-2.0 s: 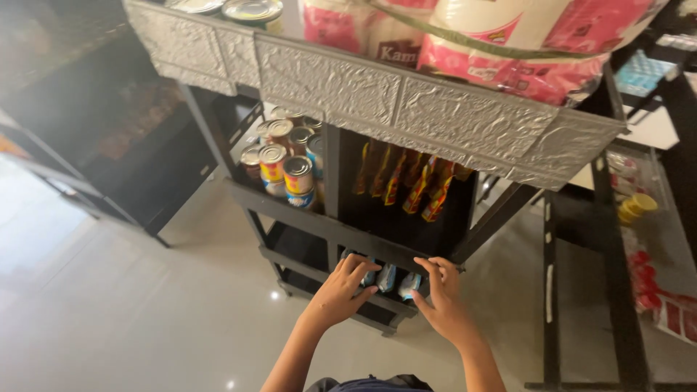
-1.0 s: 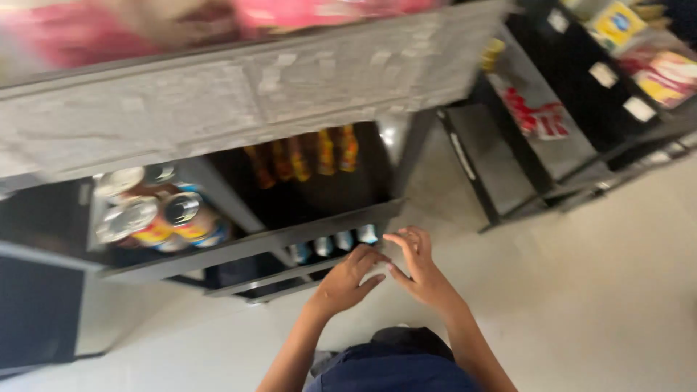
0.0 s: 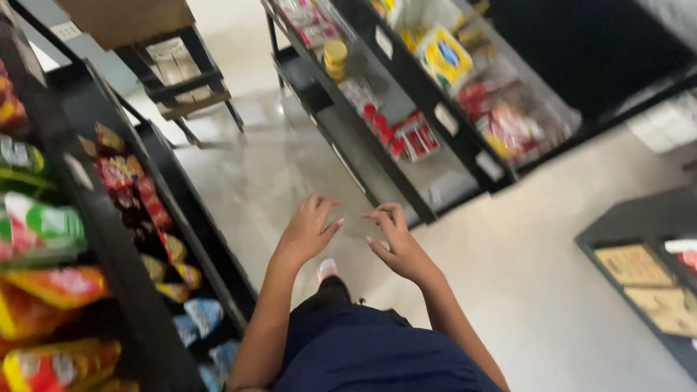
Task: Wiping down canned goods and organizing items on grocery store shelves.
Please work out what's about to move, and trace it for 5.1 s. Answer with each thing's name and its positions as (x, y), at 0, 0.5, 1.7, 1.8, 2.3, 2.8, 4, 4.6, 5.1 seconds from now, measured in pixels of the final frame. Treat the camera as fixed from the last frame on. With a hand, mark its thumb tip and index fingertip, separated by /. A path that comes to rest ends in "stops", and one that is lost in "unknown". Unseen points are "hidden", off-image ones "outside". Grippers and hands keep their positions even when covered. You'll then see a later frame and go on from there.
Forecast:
left hand: (340, 220)/(338, 200) (301, 98)/(296, 81) outside outside outside outside outside outside outside
right hand: (368, 241)/(363, 215) (308, 76)/(302, 73) outside outside outside outside outside outside outside

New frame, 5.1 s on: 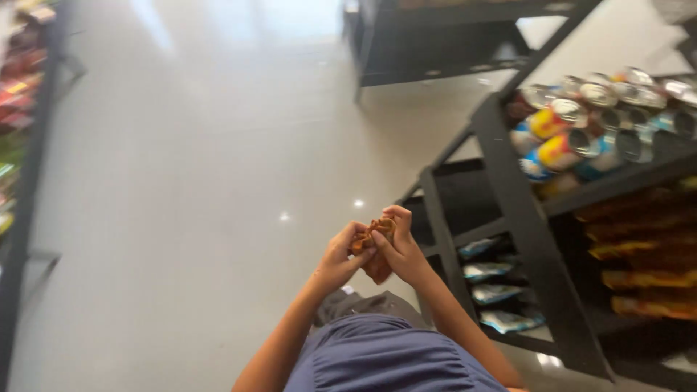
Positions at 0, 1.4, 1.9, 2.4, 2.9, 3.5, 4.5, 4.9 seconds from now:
orange cleaning cloth: (374, 248) outside outside outside (474, 17) (465, 37) outside outside
short green-labeled can: hidden outside outside outside (436, 87) (433, 73) outside outside
left hand: (378, 254)/(372, 235) outside outside (560, 7)/outside (421, 66)/(470, 101) (430, 45)/(445, 84) outside outside
right hand: (381, 232)/(387, 217) outside outside outside (446, 23)/(461, 10) (454, 34)/(462, 31) outside outside

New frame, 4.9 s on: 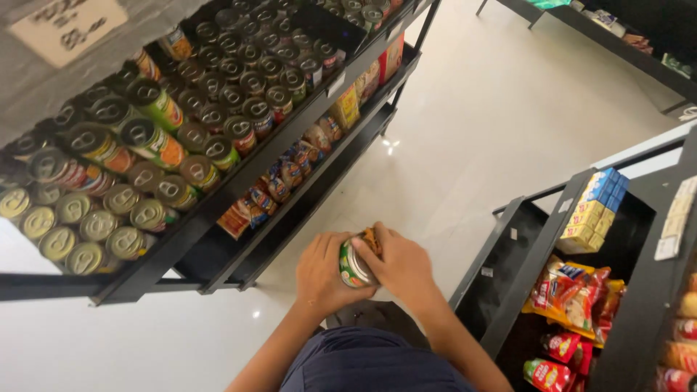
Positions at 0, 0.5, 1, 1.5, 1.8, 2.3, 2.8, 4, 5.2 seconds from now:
orange cleaning cloth: (371, 241) (429, 204) (492, 226) (511, 319) outside outside outside (658, 376) hidden
short green-labeled can: (356, 262) (401, 211) (519, 223) (548, 311) (544, 324) (591, 385) outside outside outside
left hand: (374, 285)/(355, 240) (414, 234)/(420, 197) (508, 200)/(520, 244) (548, 281)/(541, 331) (557, 310)/(549, 325) outside/(605, 369) outside (687, 379)/outside unknown
right hand: (354, 244)/(370, 233) (412, 208)/(417, 191) (470, 236)/(483, 221) (495, 300)/(514, 298) outside outside outside (652, 364)/outside unknown

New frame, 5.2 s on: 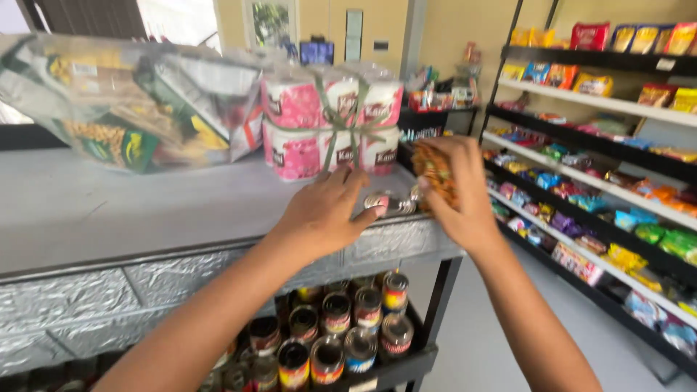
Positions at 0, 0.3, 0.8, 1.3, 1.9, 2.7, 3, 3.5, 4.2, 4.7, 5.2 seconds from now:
orange cleaning cloth: (435, 174) (399, 181) (405, 172) (417, 272) outside outside outside outside outside outside outside
short green-labeled can: (387, 205) (377, 201) (374, 198) (395, 283) outside outside outside outside outside outside outside
left hand: (379, 211)/(365, 182) (375, 215)/(371, 174) (355, 226)/(366, 187) (400, 288)/(388, 239) outside outside outside outside outside outside outside
right hand: (426, 182)/(435, 144) (394, 186)/(392, 164) (400, 174)/(402, 154) (437, 307)/(426, 226) outside outside outside outside outside outside outside

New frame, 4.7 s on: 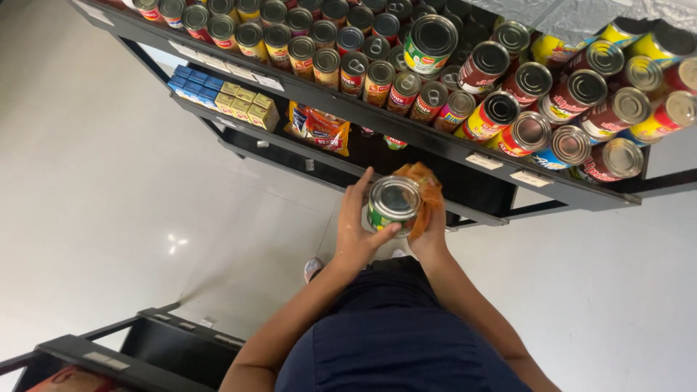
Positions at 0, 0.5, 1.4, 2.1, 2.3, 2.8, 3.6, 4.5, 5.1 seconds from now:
orange cleaning cloth: (424, 196) (398, 210) (415, 185) (417, 161) (431, 144) (426, 112) (422, 109) outside outside
short green-labeled can: (393, 206) (388, 211) (397, 216) (393, 120) (402, 84) (412, 63) (420, 68) (424, 56) (424, 56)
left hand: (406, 233)/(372, 172) (380, 206)/(388, 183) (415, 248)/(389, 179) (416, 139)/(386, 99) (425, 101)/(380, 63) (447, 73)/(388, 45) (421, 86)/(396, 47) outside outside
right hand: (416, 187)/(403, 179) (401, 207)/(402, 188) (424, 175)/(430, 167) (420, 167)/(428, 141) (435, 146)/(453, 125) (418, 108)/(441, 82) (424, 98)/(446, 75) outside outside

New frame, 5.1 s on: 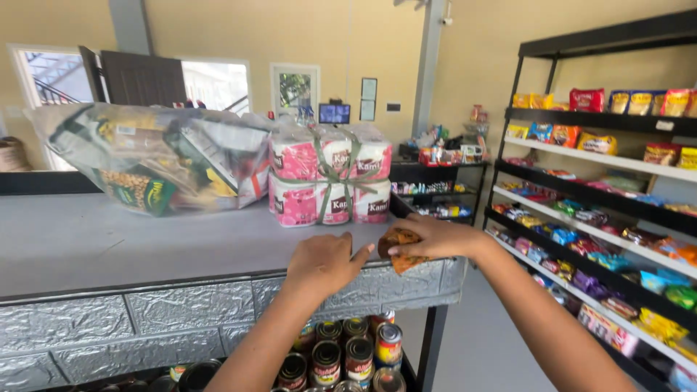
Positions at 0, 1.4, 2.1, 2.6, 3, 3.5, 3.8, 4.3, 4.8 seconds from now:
orange cleaning cloth: (401, 248) outside outside outside outside outside outside outside outside
short green-labeled can: (388, 248) outside outside outside outside outside outside outside outside
left hand: (370, 247)/(345, 253) outside outside outside outside outside outside outside outside
right hand: (393, 253)/(389, 237) outside outside outside outside outside outside outside outside

